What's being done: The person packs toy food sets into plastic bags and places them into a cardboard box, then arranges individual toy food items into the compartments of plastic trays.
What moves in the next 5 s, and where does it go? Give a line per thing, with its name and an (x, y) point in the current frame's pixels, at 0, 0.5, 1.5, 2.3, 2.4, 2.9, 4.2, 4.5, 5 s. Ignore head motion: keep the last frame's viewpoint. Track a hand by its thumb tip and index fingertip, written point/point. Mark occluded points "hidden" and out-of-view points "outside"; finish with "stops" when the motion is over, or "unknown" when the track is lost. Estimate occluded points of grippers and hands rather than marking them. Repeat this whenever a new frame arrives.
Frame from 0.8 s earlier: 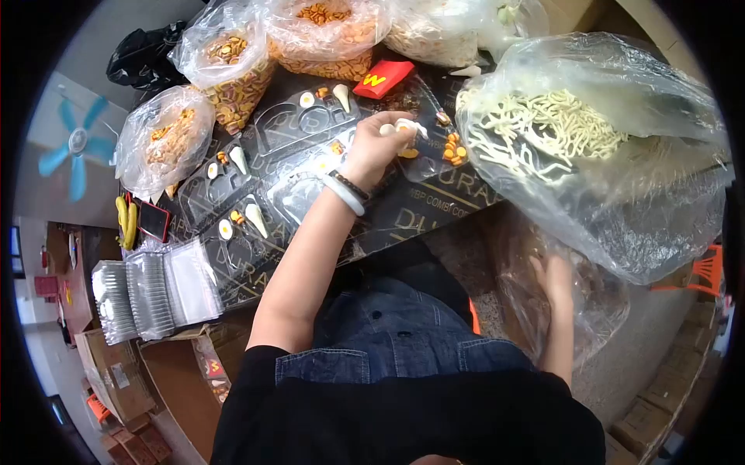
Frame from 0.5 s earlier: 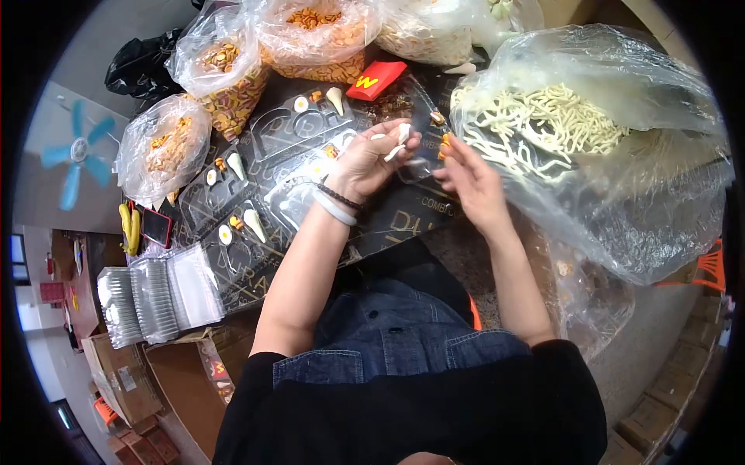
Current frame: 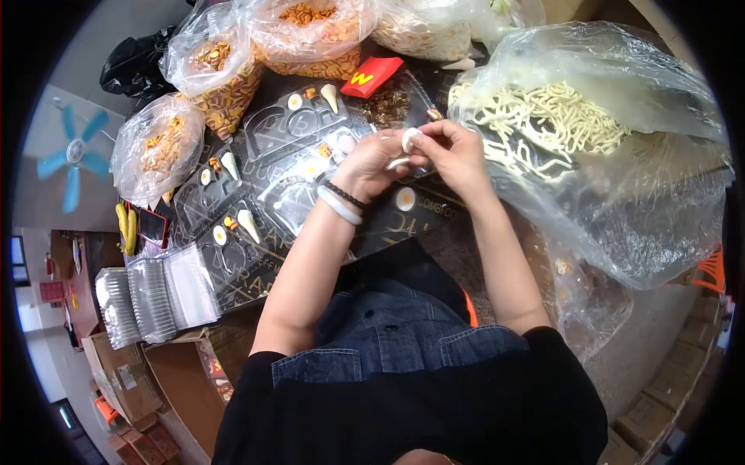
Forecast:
small brown toy cola bottle: hidden hidden (401, 101) (343, 157) (340, 174) (359, 175) (354, 181) stops
small brown toy cola bottle: hidden hidden hidden hidden hidden hidden (320, 117) (323, 113) (385, 184)
left hand: (412, 135)/(418, 137) (399, 119)/(400, 116) (332, 173)/(327, 152) (318, 182)/(319, 167) (321, 186)/(319, 173) (349, 181)/(346, 177) (312, 128)/(312, 121) (315, 120)/(313, 117) (343, 113)/(346, 107)
right hand: (416, 136)/(417, 133) (414, 187)/(421, 176) (403, 107)/(409, 103) (342, 166)/(344, 161) (344, 178)/(347, 171) (367, 166)/(365, 161) (324, 116)/(329, 113) (331, 114)/(334, 110) (381, 174)/(382, 173)

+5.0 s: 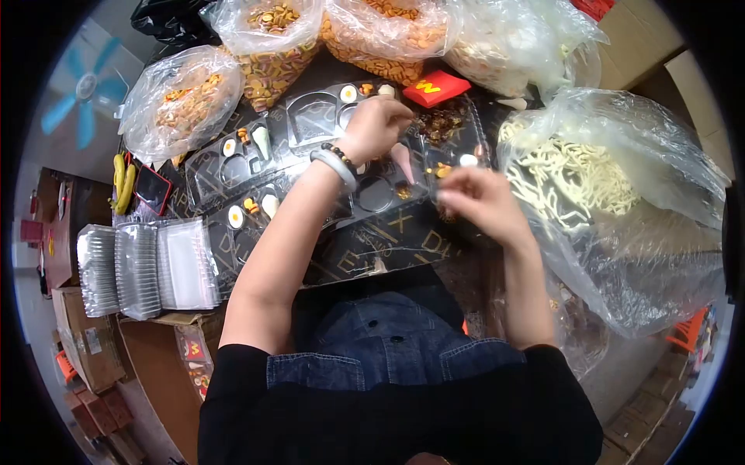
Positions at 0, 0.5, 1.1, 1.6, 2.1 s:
small brown toy cola bottle: hidden (448, 127) (382, 118) (385, 125) hidden
left hand: (407, 122)/(410, 116) (438, 131)/(443, 128) (381, 124)/(377, 120) (384, 127)/(380, 124) (387, 143)/(385, 122)
right hand: (444, 197)/(443, 195) (534, 311)/(541, 306) (459, 137)/(451, 133) (475, 129)/(476, 121) (465, 127)/(463, 119)

